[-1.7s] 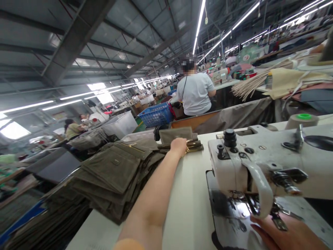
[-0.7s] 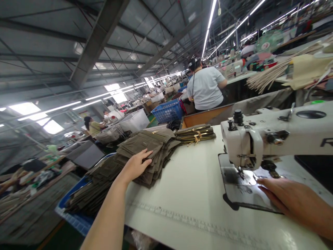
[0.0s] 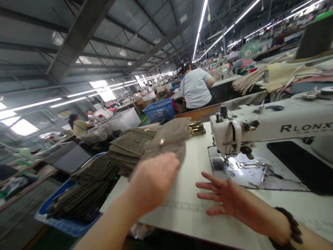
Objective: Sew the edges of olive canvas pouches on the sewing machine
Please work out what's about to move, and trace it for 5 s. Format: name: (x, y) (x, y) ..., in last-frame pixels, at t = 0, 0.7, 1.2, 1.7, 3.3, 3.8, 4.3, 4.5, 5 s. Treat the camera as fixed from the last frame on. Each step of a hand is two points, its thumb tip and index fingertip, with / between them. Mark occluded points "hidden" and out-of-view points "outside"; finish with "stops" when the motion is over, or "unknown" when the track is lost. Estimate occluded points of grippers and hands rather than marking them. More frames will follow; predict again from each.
olive canvas zipper pouch: (166, 144) (219, 219) (220, 236) (220, 225) (208, 193) (207, 192) (206, 190) (208, 189) (209, 189)
left hand: (177, 172)/(179, 167) (193, 210)/(204, 187) (203, 228)/(201, 222) (233, 199)/(234, 193) (223, 174)/(219, 174) (223, 175)/(221, 174) (223, 170)/(220, 173) (222, 169)/(220, 173) (222, 166)/(220, 172)
right hand: (222, 182)/(200, 177) (245, 228)/(224, 204) (249, 228)/(248, 240) (241, 215)/(262, 236) unknown

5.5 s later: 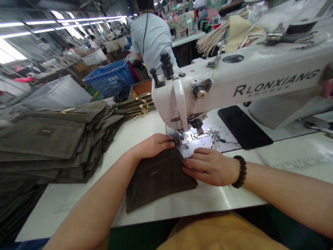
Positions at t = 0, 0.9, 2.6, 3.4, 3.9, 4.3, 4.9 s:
olive canvas zipper pouch: (159, 175) (157, 173) (166, 154) (164, 152) (164, 150) (163, 147) (157, 142)
left hand: (175, 144)/(174, 148) (174, 144)/(174, 146) (176, 130)/(182, 125) unknown
right hand: (190, 171)/(184, 170) (188, 173)/(186, 174) (189, 154)/(187, 156) (187, 155)/(185, 157) (187, 152)/(184, 153) (188, 150)/(183, 149) (205, 148)/(206, 144)

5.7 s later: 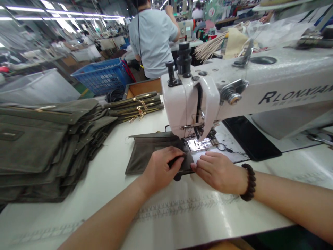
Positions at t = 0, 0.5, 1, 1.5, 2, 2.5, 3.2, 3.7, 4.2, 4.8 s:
olive canvas zipper pouch: (158, 153) (159, 153) (160, 153) (160, 154) (159, 153) (158, 144) (157, 136) (157, 136) (162, 190) (169, 184)
left hand: (181, 157)/(187, 157) (190, 167)/(192, 165) (192, 170)/(193, 167) (193, 172)/(193, 170) (191, 174)/(194, 168) (187, 164)/(190, 158) (181, 146)/(184, 146) (178, 146)/(182, 144) (180, 160)/(182, 153) (188, 233)/(193, 196)
right hand: (196, 170)/(195, 171) (200, 172)/(200, 175) (202, 177)/(198, 174) (204, 176)/(212, 176) (203, 175)/(197, 172) (197, 166)/(195, 162) (194, 160)/(192, 157) (195, 160)/(194, 157) (194, 161)/(193, 157) (205, 177)/(205, 174)

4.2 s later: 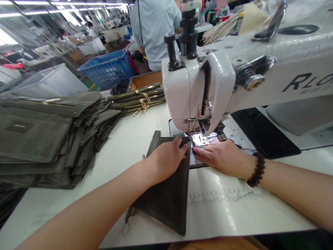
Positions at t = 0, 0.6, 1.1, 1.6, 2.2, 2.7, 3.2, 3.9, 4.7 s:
olive canvas zipper pouch: (164, 184) (171, 179) (183, 193) (183, 196) (185, 197) (185, 198) (184, 195) (181, 184) (175, 153)
left hand: (184, 155)/(186, 148) (189, 228)/(196, 193) (168, 220)/(177, 209) (192, 239)/(202, 234) (211, 249)/(220, 238) outside/(219, 240) outside/(213, 238) (200, 247)/(210, 227) (191, 192)/(198, 182)
right hand: (198, 156)/(197, 152) (209, 174)/(210, 171) (214, 216)/(218, 214) (216, 216)/(222, 218) outside/(227, 221) outside/(223, 229) outside/(222, 242) (230, 246)/(220, 239) (213, 197)/(209, 196)

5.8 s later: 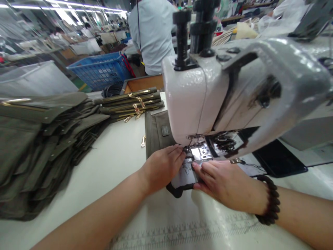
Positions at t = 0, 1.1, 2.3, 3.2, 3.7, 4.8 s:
olive canvas zipper pouch: (162, 134) (166, 190) (168, 192) (167, 188) (166, 190) (164, 191)
left hand: (180, 159)/(185, 154) (177, 193)/(178, 186) (193, 185)/(196, 169) (193, 181)/(196, 170) (209, 210)/(202, 188) (208, 214)/(203, 191)
right hand: (194, 184)/(195, 170) (199, 182)/(195, 167) (205, 186)/(203, 185) (214, 186)/(204, 184) (216, 194)/(207, 192) (223, 208)/(223, 210)

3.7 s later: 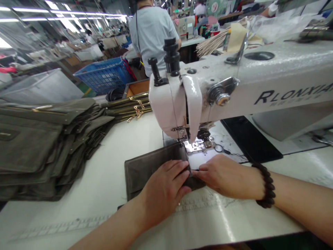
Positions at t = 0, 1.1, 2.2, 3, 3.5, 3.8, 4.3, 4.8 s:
olive canvas zipper pouch: (161, 175) (160, 176) (156, 158) (155, 153) (155, 151) (156, 151) (153, 150) (156, 148)
left hand: (193, 187)/(191, 173) (194, 191)/(192, 176) (185, 167)/(186, 158) (184, 158)/(184, 155) (183, 157)/(183, 150) (184, 159)/(182, 153) (179, 148)/(179, 149) (180, 159)/(182, 155)
right hand: (203, 178)/(196, 177) (208, 188)/(208, 190) (199, 167)/(191, 163) (199, 158)/(195, 160) (197, 157)/(193, 156) (195, 155)/(196, 152) (196, 155)/(202, 158) (195, 156)/(193, 154)

